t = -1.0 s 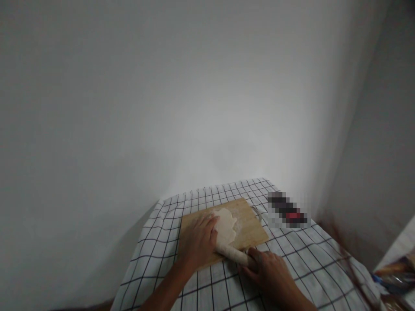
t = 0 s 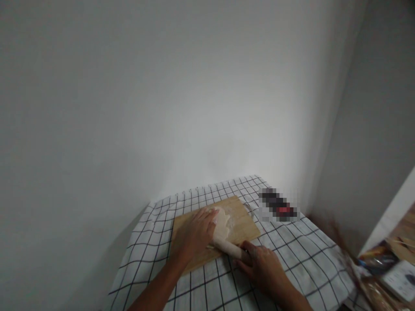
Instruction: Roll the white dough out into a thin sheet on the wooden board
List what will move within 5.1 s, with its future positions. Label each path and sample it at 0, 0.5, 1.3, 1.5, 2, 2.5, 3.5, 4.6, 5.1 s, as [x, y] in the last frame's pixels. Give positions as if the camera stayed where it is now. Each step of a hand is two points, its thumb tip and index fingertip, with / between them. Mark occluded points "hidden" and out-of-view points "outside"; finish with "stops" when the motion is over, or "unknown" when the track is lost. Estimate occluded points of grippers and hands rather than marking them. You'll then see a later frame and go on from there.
wooden rolling pin: [224, 245] [222, 250] [228, 242] [226, 247] [228, 244] [229, 242] [230, 239] [218, 241] [223, 214]
right hand: [240, 262]/[240, 253] [238, 265]/[241, 260] [240, 256]/[241, 249] [240, 262]/[240, 252] [242, 253]/[243, 253] [244, 250]/[244, 250] [244, 249]/[243, 249] [235, 247]/[237, 238] [233, 200]/[234, 203]

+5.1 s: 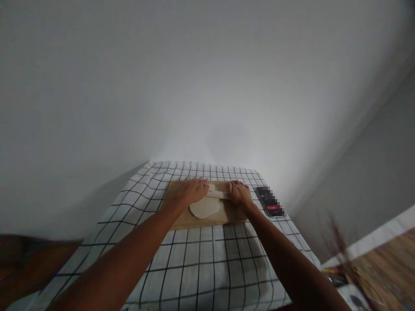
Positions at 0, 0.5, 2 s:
wooden rolling pin: [217, 194] [215, 187] [210, 219]
left hand: [206, 186]/[207, 181] [208, 178]/[207, 175] [202, 216]/[205, 204]
right hand: [230, 184]/[229, 187] [226, 178]/[225, 179] [226, 212]/[224, 208]

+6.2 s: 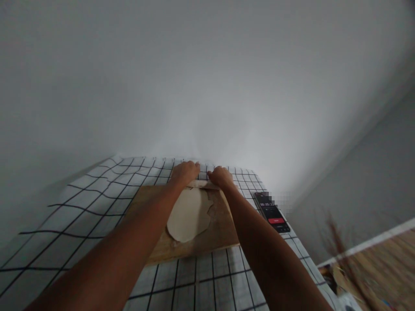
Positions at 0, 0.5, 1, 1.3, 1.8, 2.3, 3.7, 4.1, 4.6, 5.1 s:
wooden rolling pin: [202, 184] [202, 187] [200, 212] [196, 254] [200, 221] [203, 195] [203, 200] [196, 244] [202, 219] [203, 191]
left hand: [198, 164]/[193, 170] [198, 174]/[194, 173] unknown
right hand: [209, 172]/[214, 174] [212, 176]/[214, 178] [209, 205]/[211, 193] [205, 256]/[211, 224] [206, 219]/[211, 199] [207, 185]/[211, 174] [210, 195]/[208, 188] [209, 250]/[210, 219] [209, 217]/[209, 200] [209, 184]/[211, 175]

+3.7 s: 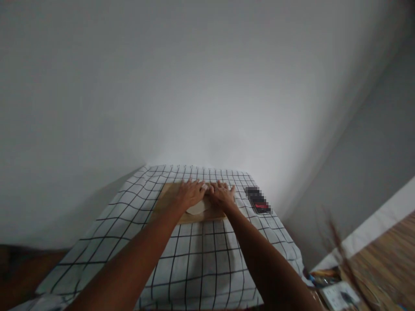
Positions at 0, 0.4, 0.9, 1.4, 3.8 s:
wooden rolling pin: [207, 192] [202, 214] [206, 203] [207, 187] [205, 193]
left hand: [205, 189]/[204, 183] [200, 218]/[203, 202] [201, 200]/[204, 191] [206, 182]/[205, 180] [203, 191]/[203, 187]
right hand: [211, 187]/[211, 184] [210, 217]/[211, 200] [210, 200]/[211, 191] [211, 181]/[213, 176] [211, 191]/[211, 189]

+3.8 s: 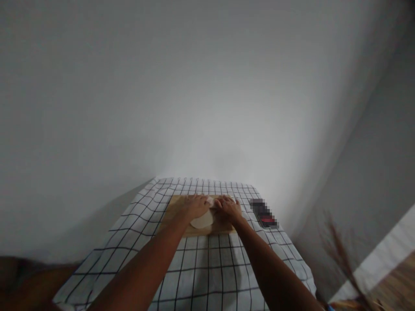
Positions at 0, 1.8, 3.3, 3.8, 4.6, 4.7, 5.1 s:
wooden rolling pin: [211, 205] [212, 208] [244, 205] stops
flat white dough: [202, 216] [202, 216] [205, 214] [209, 214] [201, 203] [215, 178] [200, 213]
left hand: [210, 203]/[209, 199] [207, 210]/[207, 202] [199, 214]/[196, 202] [206, 206]/[206, 199] [213, 183]/[207, 184] [209, 171]/[205, 171] [200, 220]/[196, 231]
right hand: [217, 203]/[217, 201] [216, 211]/[217, 206] [243, 221]/[241, 226] stops

